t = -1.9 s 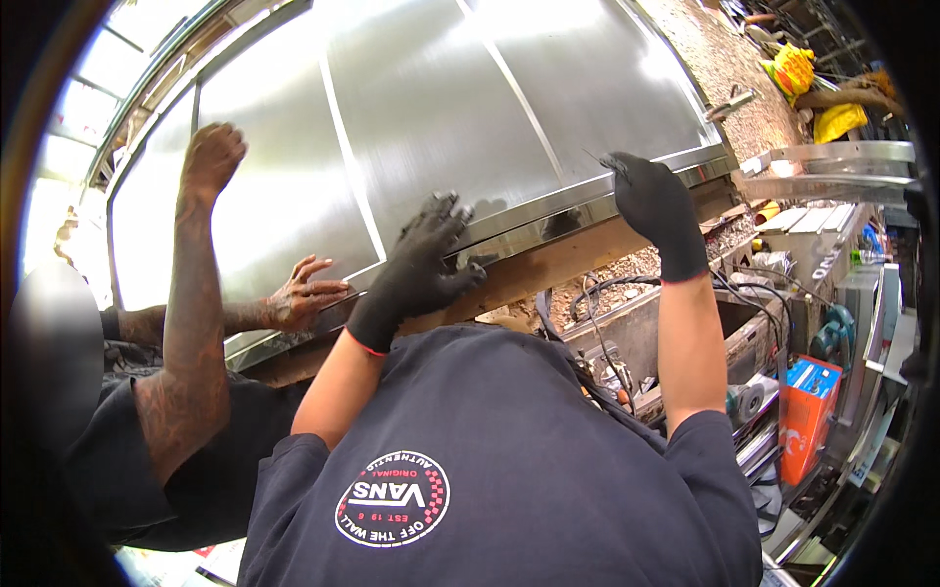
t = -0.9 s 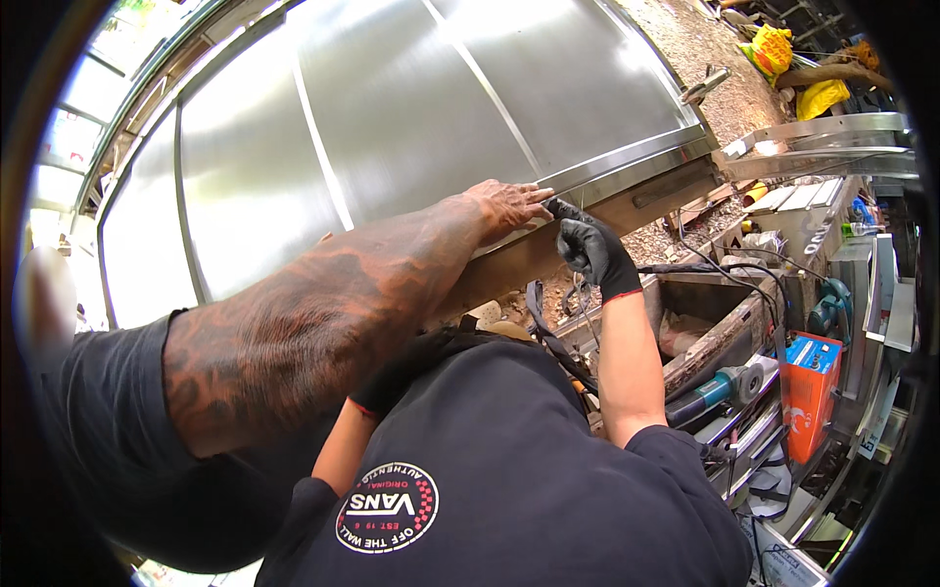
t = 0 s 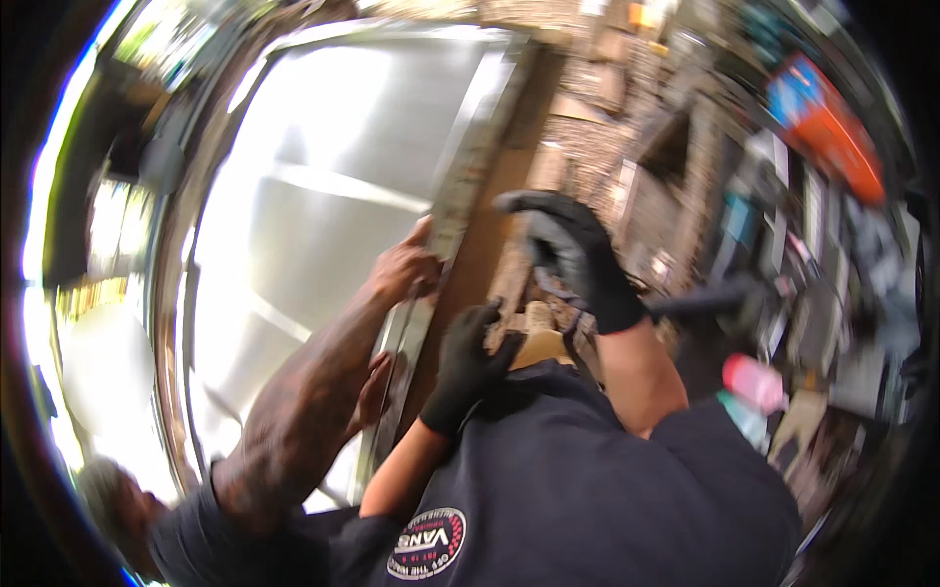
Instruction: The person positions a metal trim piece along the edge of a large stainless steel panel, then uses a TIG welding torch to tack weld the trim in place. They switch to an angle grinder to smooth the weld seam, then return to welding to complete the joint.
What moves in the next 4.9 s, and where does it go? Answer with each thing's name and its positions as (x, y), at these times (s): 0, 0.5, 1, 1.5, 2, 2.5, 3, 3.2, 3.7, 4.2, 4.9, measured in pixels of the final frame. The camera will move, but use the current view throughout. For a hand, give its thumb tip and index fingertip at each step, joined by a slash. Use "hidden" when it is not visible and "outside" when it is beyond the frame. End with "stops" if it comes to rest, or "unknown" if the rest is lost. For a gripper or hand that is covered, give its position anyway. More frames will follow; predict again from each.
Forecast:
TIG welding torch with pink nozzle: (727, 298) (727, 298) (765, 292) (748, 244) (629, 212) (570, 184) (545, 201) (539, 192) (541, 191) stops
left hand: (514, 338)/(496, 305) (498, 311)/(501, 291) (440, 321)/(438, 304) (430, 267)/(439, 253) (427, 269)/(428, 264) (421, 270)/(409, 277) (423, 273)/(434, 271) (424, 273)/(431, 272) (423, 268)/(423, 276) (421, 265)/(414, 279) (420, 263)/(404, 286)
right hand: (531, 213)/(505, 203) (645, 240)/(656, 218) (754, 271)/(782, 288) (706, 264)/(758, 238) (607, 264)/(643, 216) (558, 250)/(577, 185) (544, 251)/(548, 183) (546, 246)/(542, 179) (546, 245)/(534, 180) (554, 243)/(546, 181) (554, 239)/(544, 178)

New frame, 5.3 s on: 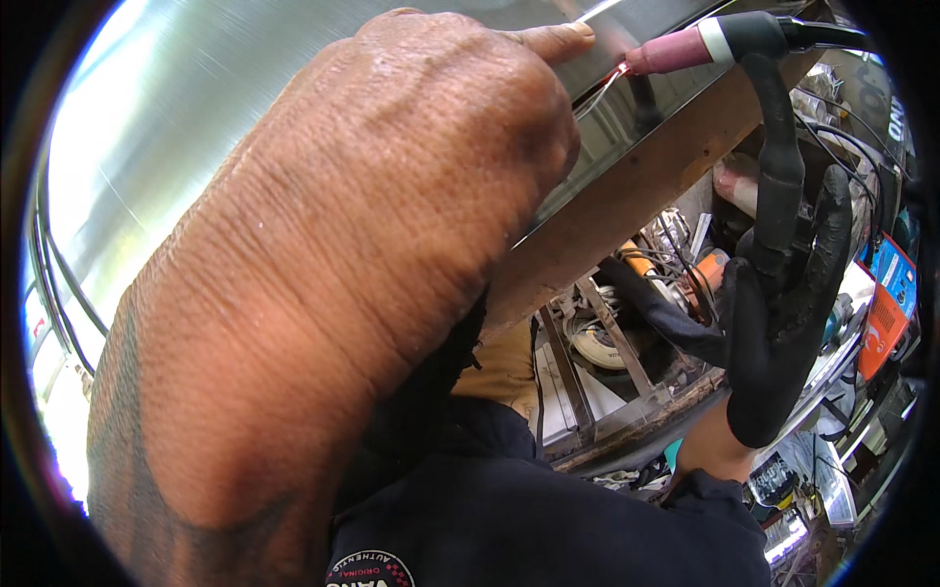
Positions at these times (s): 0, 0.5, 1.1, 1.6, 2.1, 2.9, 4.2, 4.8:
TIG welding torch with pink nozzle: (781, 164) (781, 164) (780, 163) (780, 165) (788, 171) (784, 182) (785, 160) (796, 209)
thin metal filler rod: (599, 97) (552, 107) (511, 107) (557, 125) (617, 145) hidden hidden (499, 509)
left hand: (474, 146)/(419, 231) (472, 153)/(424, 225) (467, 163)/(427, 221) (464, 174)/(433, 223) (457, 186)/(435, 225) (458, 194)/(446, 217) (447, 206)/(453, 205) (559, 202)/(568, 201)
right hand: (740, 273)/(813, 200) (749, 269)/(828, 200) (737, 268)/(817, 191) (740, 267)/(808, 201) (741, 270)/(811, 201) (753, 272)/(823, 198) (753, 280)/(820, 200) (747, 286)/(803, 227)

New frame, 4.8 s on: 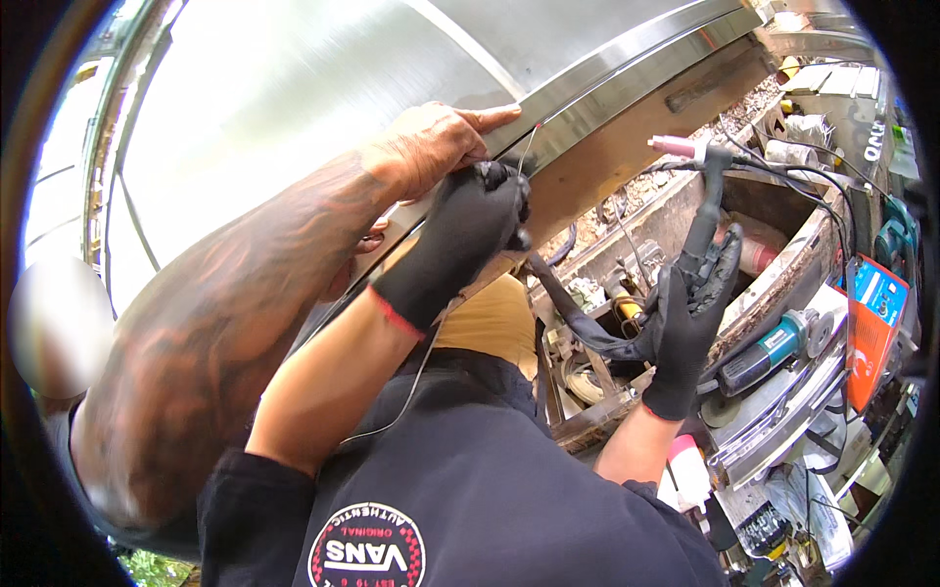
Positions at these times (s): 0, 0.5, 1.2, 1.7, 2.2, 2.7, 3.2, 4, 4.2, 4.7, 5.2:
TIG welding torch with pink nozzle: (708, 213) (698, 244) (758, 411) (707, 458) (690, 504) outside (622, 510) (636, 517) stops
thin metal filler rod: (444, 316) (739, 125) (767, 129) (789, 134) stops
teal angle grinder: (764, 355) (764, 355) (764, 355) (764, 355) (764, 355) (764, 355) (764, 355) (769, 337) (725, 359) (683, 357) (654, 334)
thick grey polishing disc: (820, 332) (820, 332) (820, 332) (820, 332) (820, 332) (820, 332) (820, 332) (795, 329) (789, 329) (761, 320) (733, 288)
left hand: (517, 203)/(524, 204) (637, 122)/(625, 128) (700, 385)/(704, 374) (664, 432)/(706, 403) (648, 488)/(659, 483) outside (726, 326)/(730, 314) (741, 346)/(739, 340) (675, 387)/(711, 360) (746, 284)/(752, 325) (722, 263)/(732, 313)
right hand: (668, 273)/(722, 230) (669, 281)/(704, 255) (725, 506)/(752, 511) (699, 521)/(681, 504) (706, 546)/(730, 555) (596, 566)/(604, 556) (600, 498)/(598, 496) (728, 413)/(751, 410) (708, 383)/(722, 368) (695, 430)/(660, 383) (684, 373)/(691, 342)

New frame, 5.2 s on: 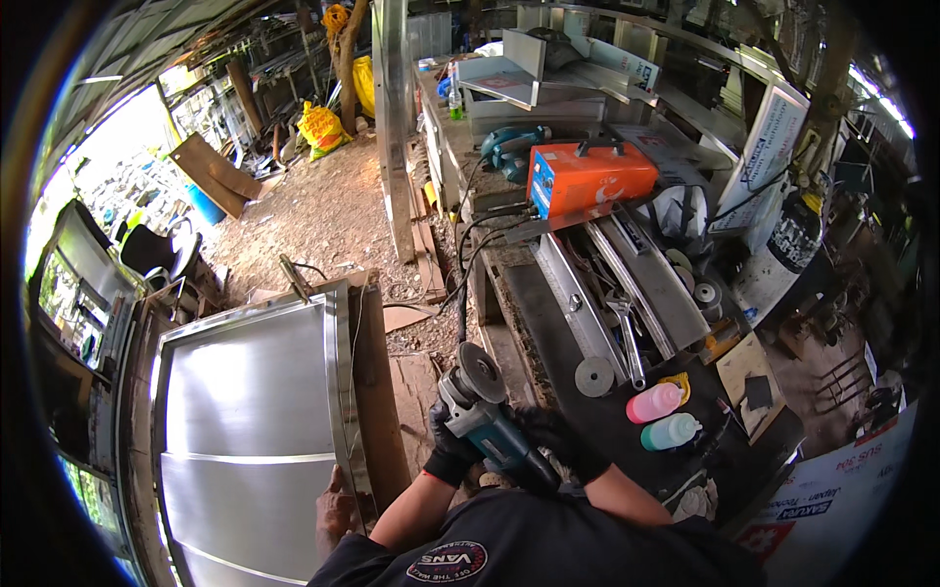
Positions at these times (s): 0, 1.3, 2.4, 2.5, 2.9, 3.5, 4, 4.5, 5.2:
teal angle grinder: (496, 437) (470, 445) (503, 446) (494, 452) (497, 450) (511, 448) (508, 444) (519, 440) (487, 434)
thick grey polishing disc: (480, 373) (461, 377) (498, 380) (485, 391) (496, 387) (511, 389) (511, 377) (533, 373) (498, 379)
left hand: (425, 401)/(484, 382) (424, 394)/(473, 387) (444, 413)/(496, 393) (441, 418)/(493, 395) (437, 419)/(490, 396) (447, 420)/(499, 392) (454, 413)/(501, 395) (480, 405)/(518, 394) (453, 399)/(484, 390)
right hand: (520, 424)/(506, 412) (473, 380)/(470, 357) (505, 399)/(495, 371) (504, 398)/(498, 369) (512, 387)/(514, 346) (520, 392)/(523, 346) (535, 384)/(511, 356) (547, 385)/(534, 360) (547, 368)/(526, 358)

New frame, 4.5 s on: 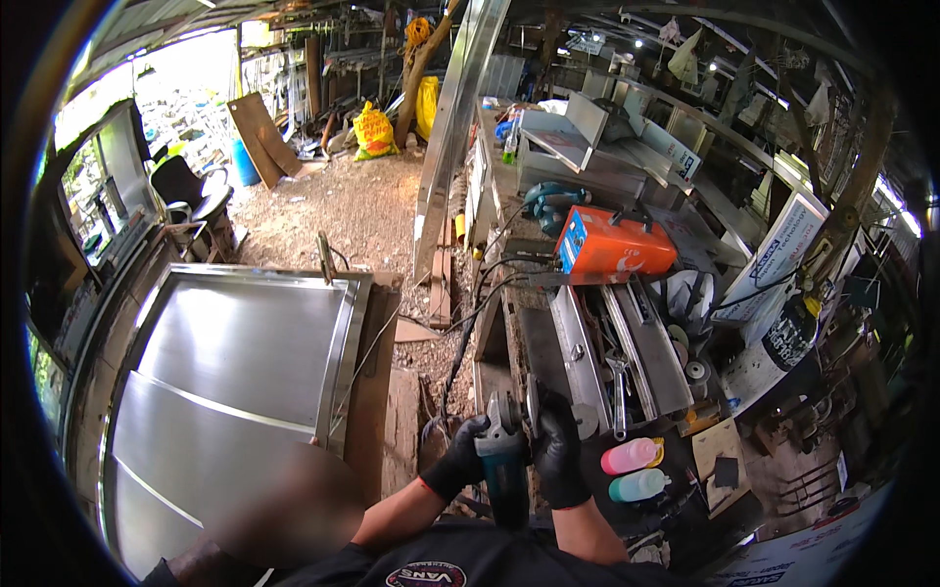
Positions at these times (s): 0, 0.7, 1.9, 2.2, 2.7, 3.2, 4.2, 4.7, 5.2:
teal angle grinder: (502, 462) (469, 455) (503, 472) (509, 459) (509, 454) (513, 456) (518, 454) (533, 458) (526, 461)
thick grey polishing disc: (532, 405) (507, 403) (536, 407) (543, 407) (542, 395) (554, 385) (556, 393) (562, 385) (566, 409)
left hand: (477, 420)/(513, 420) (448, 412)/(477, 414) (467, 421)/(508, 424) (490, 417)/(518, 428) (489, 406)/(516, 415) (496, 410)/(518, 410) (503, 407)/(527, 412) (538, 407)/(533, 403) (525, 417)/(536, 422)
right hand: (546, 414)/(540, 389) (550, 399)/(532, 386) (560, 402)/(556, 378) (559, 405)/(550, 390) (542, 399)/(540, 386) (557, 400)/(553, 382) (568, 387)/(549, 366) (580, 399)/(551, 387) (563, 412)/(552, 385)

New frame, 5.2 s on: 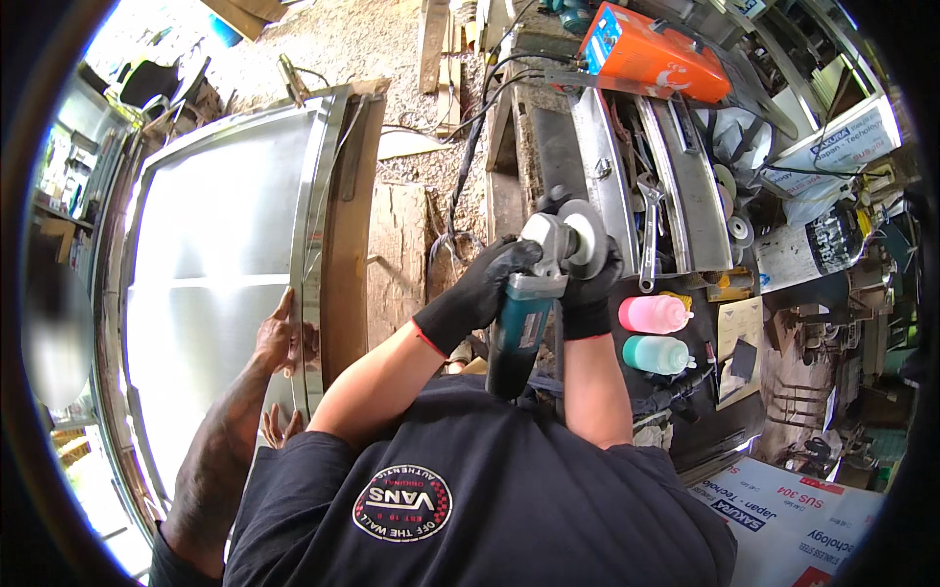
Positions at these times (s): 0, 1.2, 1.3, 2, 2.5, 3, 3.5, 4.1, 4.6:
teal angle grinder: (526, 305) (442, 322) (439, 325) (440, 323) (455, 324) (454, 319) (454, 314) (456, 317) (446, 320)
thick grey polishing disc: (582, 239) (574, 205) stops
thin dark green cutting disc: hidden (594, 265) (594, 265) (492, 227) (409, 254) (430, 251) (401, 260) (390, 261) (415, 252)
left hand: (526, 246)/(542, 252) (420, 252)/(449, 262) (421, 257)/(446, 267) (414, 262)/(442, 273) (413, 255)/(450, 268) (427, 258)/(453, 263) (443, 262)/(432, 238) (439, 258)/(443, 248) (414, 263)/(438, 260)
right hand: (577, 242)/(566, 205) (595, 175)/(595, 169) (603, 176)/(603, 169) (508, 214)/(508, 220) (418, 242)/(437, 258) (433, 241)/(423, 218) (413, 265)/(404, 244) (401, 236)/(419, 242) (448, 257)/(417, 238)

